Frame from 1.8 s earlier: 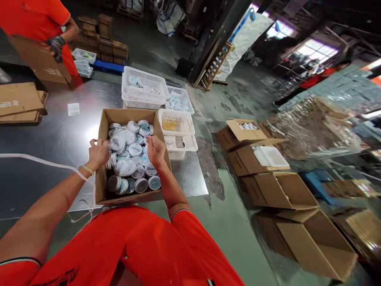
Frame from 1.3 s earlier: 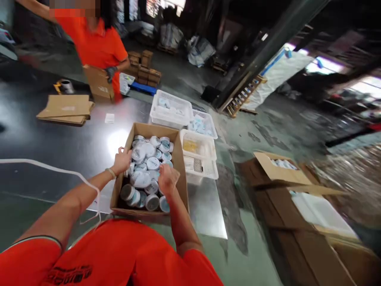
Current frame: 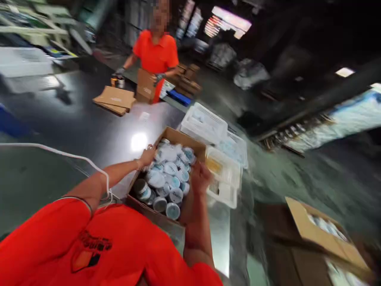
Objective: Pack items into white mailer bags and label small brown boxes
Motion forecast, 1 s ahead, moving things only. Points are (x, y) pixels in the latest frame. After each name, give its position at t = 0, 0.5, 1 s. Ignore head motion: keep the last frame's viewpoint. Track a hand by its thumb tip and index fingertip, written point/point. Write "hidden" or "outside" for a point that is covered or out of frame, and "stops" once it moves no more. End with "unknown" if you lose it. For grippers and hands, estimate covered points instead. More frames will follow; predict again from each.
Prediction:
right hand: (196, 161)/(191, 172) (195, 155)/(191, 162) (201, 156)/(191, 159)

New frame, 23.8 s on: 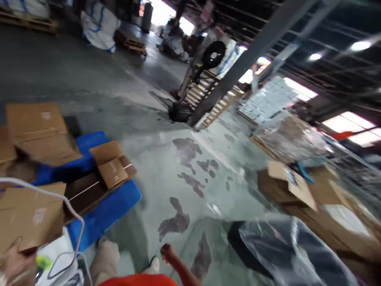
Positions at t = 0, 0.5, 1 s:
right hand: (158, 251)/(164, 249) (216, 235)/(210, 239) outside

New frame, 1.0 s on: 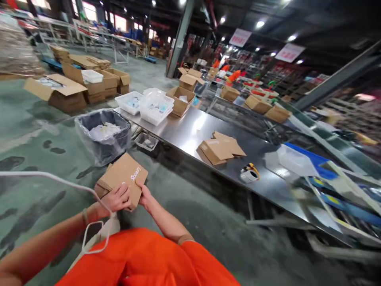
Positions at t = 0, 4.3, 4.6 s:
small brown Sbeauty box: (122, 181) (182, 137) (175, 137)
left hand: (125, 199)/(129, 200) (179, 127)/(178, 125) (161, 106)/(157, 105)
right hand: (133, 182)/(129, 184) (181, 143)/(179, 148) (171, 140)/(171, 146)

